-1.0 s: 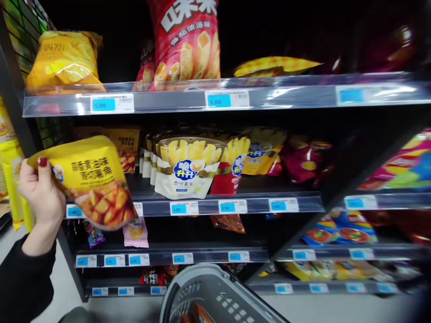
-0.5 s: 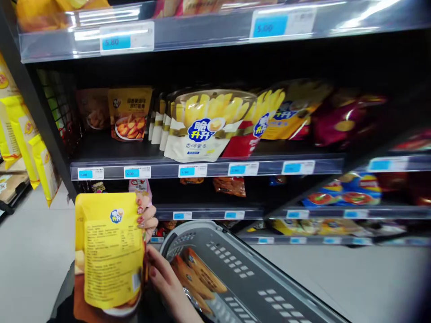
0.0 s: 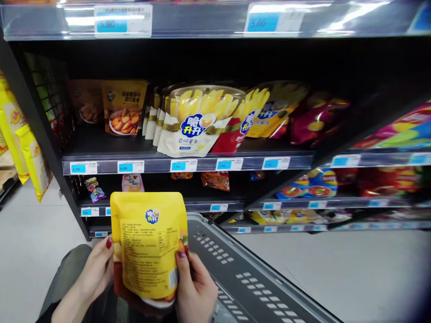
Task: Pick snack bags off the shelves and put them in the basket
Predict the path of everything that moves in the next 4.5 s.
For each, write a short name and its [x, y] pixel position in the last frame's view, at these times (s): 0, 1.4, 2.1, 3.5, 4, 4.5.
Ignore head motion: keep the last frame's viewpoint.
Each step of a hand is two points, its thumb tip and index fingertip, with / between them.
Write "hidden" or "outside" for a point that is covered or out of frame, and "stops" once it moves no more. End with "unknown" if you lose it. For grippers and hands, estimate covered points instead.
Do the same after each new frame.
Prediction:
yellow potato wedge bag: [150, 251] [139, 257] [227, 252] hidden [191, 257] [201, 277]
yellow potato wedge bag: [124, 108] [124, 108] [124, 108] [127, 113] [132, 158] [142, 252]
left hand: [113, 235]/[125, 238] [118, 231]/[123, 223] [138, 226]/[141, 223] [124, 106]/[124, 82] unknown
right hand: [175, 251]/[169, 255] [170, 290]/[156, 285] [244, 274]/[248, 248] unknown

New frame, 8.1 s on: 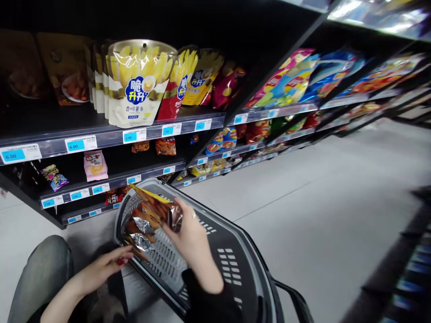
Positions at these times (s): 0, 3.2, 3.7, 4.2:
yellow potato wedge bag: [159, 208] [147, 213] stops
yellow potato wedge bag: [66, 70] [74, 234] [79, 235] [105, 230]
left hand: [122, 258]/[133, 248] [86, 291]/[75, 245] unknown
right hand: [163, 218]/[170, 199] [53, 281]/[44, 274] [46, 285]/[40, 280] [104, 263]/[121, 238]

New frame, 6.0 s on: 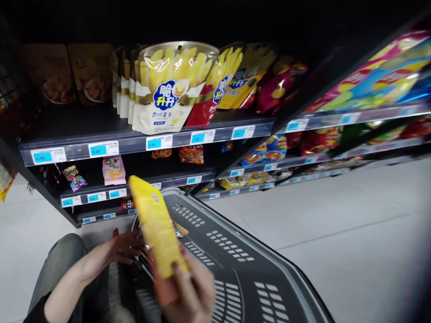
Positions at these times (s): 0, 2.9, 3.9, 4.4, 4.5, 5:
yellow potato wedge bag: [92, 74] [70, 163] [83, 251] [99, 247] [100, 248] [119, 216]
left hand: [115, 230]/[132, 231] [26, 91]/[5, 68] unknown
right hand: [169, 265]/[167, 260] [138, 246]/[133, 213] [97, 277]/[106, 274] [88, 294]/[80, 302] [92, 293]/[85, 304] [115, 261]/[128, 231]

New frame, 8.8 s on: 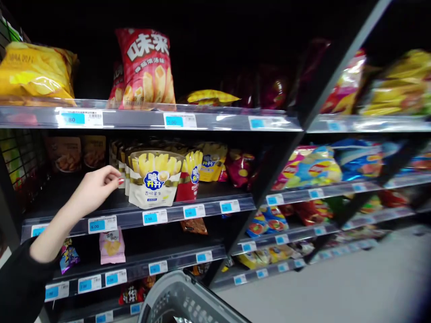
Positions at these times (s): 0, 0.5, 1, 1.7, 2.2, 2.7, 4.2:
white potato stick bag: [155, 179] [156, 179] [166, 225] outside outside outside outside
left hand: [116, 184]/[117, 182] [144, 180]/[134, 180] [132, 211]/[121, 216] outside/[108, 306] [78, 318]/outside outside/[130, 307] outside

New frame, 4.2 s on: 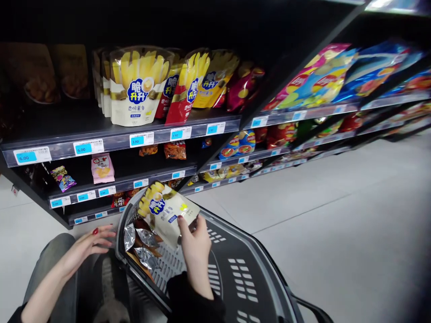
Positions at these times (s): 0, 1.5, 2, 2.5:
white potato stick bag: [138, 87] [138, 87] [131, 88] [143, 135]
right hand: [177, 216]/[182, 214] [142, 192]/[143, 196] [145, 101]/[147, 103] [171, 150]/[167, 159]

